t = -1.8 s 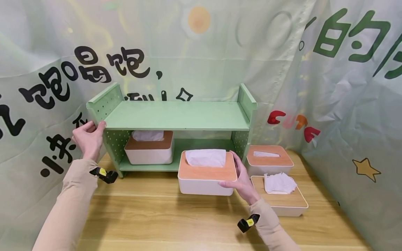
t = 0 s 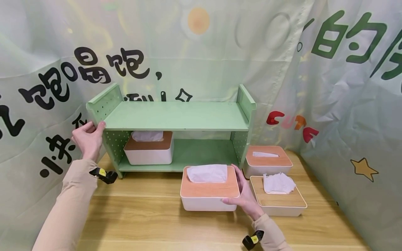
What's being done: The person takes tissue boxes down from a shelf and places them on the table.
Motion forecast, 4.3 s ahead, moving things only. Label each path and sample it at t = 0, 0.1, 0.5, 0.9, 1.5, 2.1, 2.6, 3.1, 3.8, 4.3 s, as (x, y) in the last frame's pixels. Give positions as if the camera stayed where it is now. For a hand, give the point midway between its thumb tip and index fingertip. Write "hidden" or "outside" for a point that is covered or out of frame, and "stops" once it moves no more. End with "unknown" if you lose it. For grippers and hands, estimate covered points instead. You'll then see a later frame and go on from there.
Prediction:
right hand: (231, 182) (231, 182) (230, 184) (230, 185) (230, 186) (230, 186) (230, 186) (230, 187) (233, 189) (234, 190)

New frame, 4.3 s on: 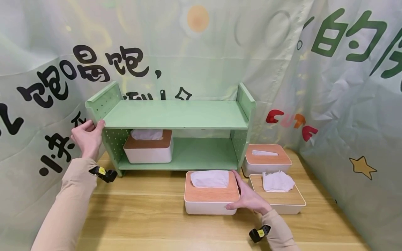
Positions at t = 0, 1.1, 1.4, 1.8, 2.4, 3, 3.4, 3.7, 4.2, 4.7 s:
right hand: (233, 188) (234, 188) (233, 188) (235, 188) (234, 183) (233, 177) (231, 170) (225, 167) (200, 154) (181, 144)

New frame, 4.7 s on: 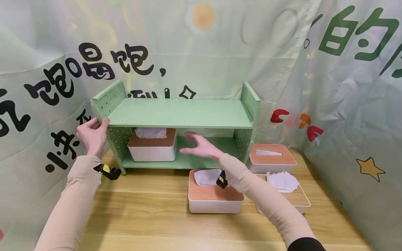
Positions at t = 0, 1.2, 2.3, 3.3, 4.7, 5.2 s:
right hand: (185, 143) (173, 138) (171, 138) (173, 140) (169, 138) (176, 136)

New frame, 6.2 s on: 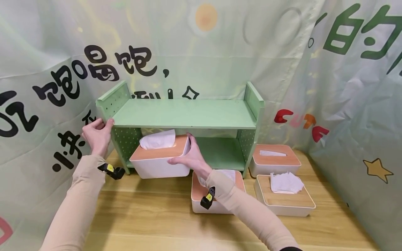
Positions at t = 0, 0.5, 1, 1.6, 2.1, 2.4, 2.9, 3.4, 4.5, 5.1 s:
white tissue box with wooden lid: (161, 156) (158, 162) (155, 172) (153, 178) (150, 183) (150, 184) (150, 187) (152, 188) stops
right hand: (182, 146) (180, 153) (176, 161) (170, 167) (167, 172) (166, 175) (166, 178) (171, 181) (177, 184) (177, 184)

